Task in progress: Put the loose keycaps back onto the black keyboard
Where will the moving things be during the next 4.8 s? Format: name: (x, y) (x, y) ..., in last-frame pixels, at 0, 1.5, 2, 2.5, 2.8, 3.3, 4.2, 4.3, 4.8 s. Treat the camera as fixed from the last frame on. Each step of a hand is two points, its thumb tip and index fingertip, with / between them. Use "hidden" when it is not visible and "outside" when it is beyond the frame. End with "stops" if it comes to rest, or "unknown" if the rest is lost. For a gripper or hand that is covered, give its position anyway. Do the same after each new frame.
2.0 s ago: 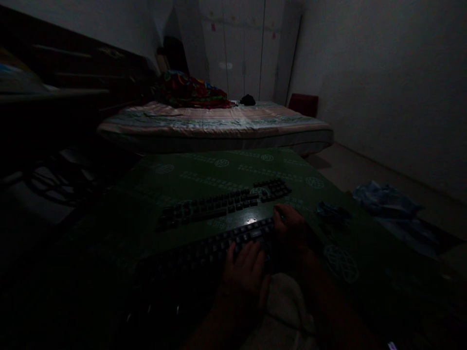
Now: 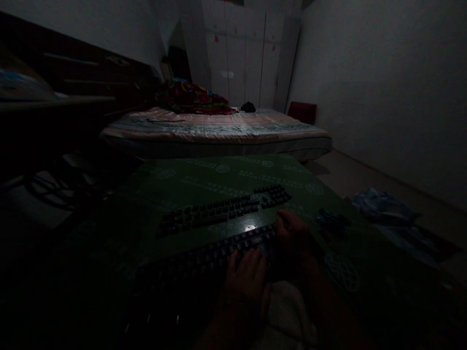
off-white cloth: (286, 316) (286, 316) (286, 316) (286, 316) outside outside outside outside outside
black keycap: hidden hidden (257, 196) (260, 206) (264, 227) (275, 290) (276, 302) (277, 303) (282, 289)
right hand: (280, 217)/(274, 215) (261, 191)/(258, 192) (258, 191)/(259, 193) (265, 212)/(260, 212) (286, 277)/(275, 264) (281, 300)/(268, 284) (283, 310)/(273, 297) (283, 311)/(273, 300) (289, 291)/(282, 282)

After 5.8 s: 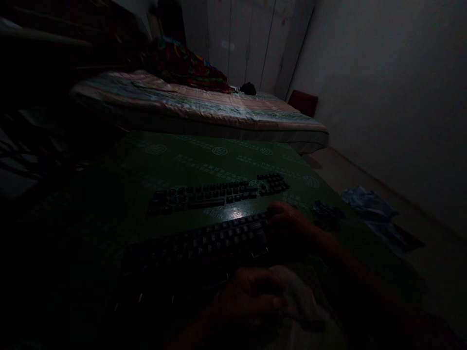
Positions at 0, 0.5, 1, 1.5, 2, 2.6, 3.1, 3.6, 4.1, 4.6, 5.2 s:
left hand: (282, 307)/(283, 293) (282, 314)/(286, 302) (262, 261)/(268, 262) (265, 251)/(268, 232) (267, 249)/(269, 232) stops
right hand: (272, 232)/(269, 231) (271, 233)/(268, 230) (271, 233)/(267, 228) (270, 231)/(267, 228) (271, 232)/(268, 228) (271, 232)/(268, 227) (272, 231)/(269, 227) (272, 230)/(269, 229) (272, 237)/(268, 231) (271, 239)/(267, 233) (286, 234)/(279, 231)

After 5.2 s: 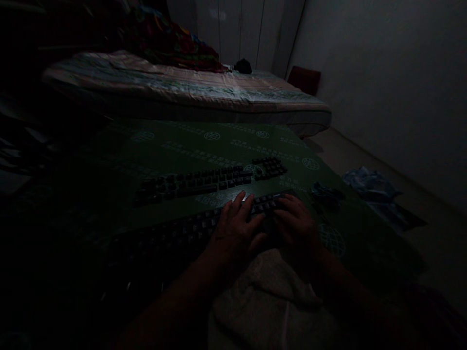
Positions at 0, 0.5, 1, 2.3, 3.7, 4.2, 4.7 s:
off-white cloth: (273, 299) (273, 299) (271, 299) (271, 300) (297, 297) (271, 296) (277, 289)
left hand: (262, 234)/(263, 218) (262, 234)/(263, 217) (261, 233)/(261, 218) (260, 232)/(263, 218) (277, 302)/(280, 283) unknown
right hand: (279, 219)/(273, 216) (289, 247)/(281, 240) (277, 291)/(266, 281) (275, 285)/(263, 281) (275, 281)/(261, 282) (273, 291)/(262, 280) (276, 289)/(262, 271)

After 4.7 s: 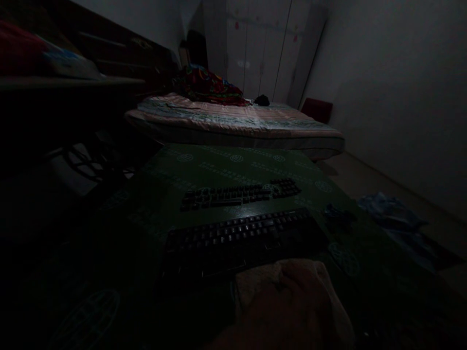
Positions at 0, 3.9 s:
off-white cloth: (293, 297) (281, 261)

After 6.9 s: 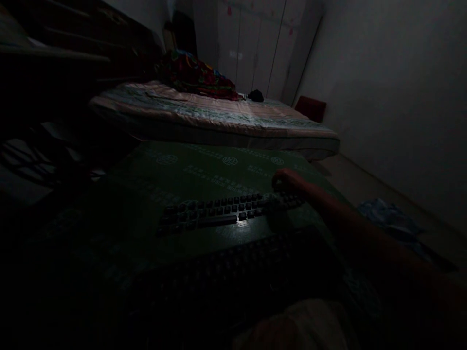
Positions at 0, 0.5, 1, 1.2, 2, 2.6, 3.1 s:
black keycap: (279, 183) (302, 229) (307, 238) (305, 238) (293, 236) stops
right hand: (277, 189)/(273, 189) (308, 241)/(300, 238) (317, 252)/(310, 252) (311, 254)/(304, 254) (299, 255)/(294, 254) (298, 254)/(291, 251) (298, 254)/(291, 250)

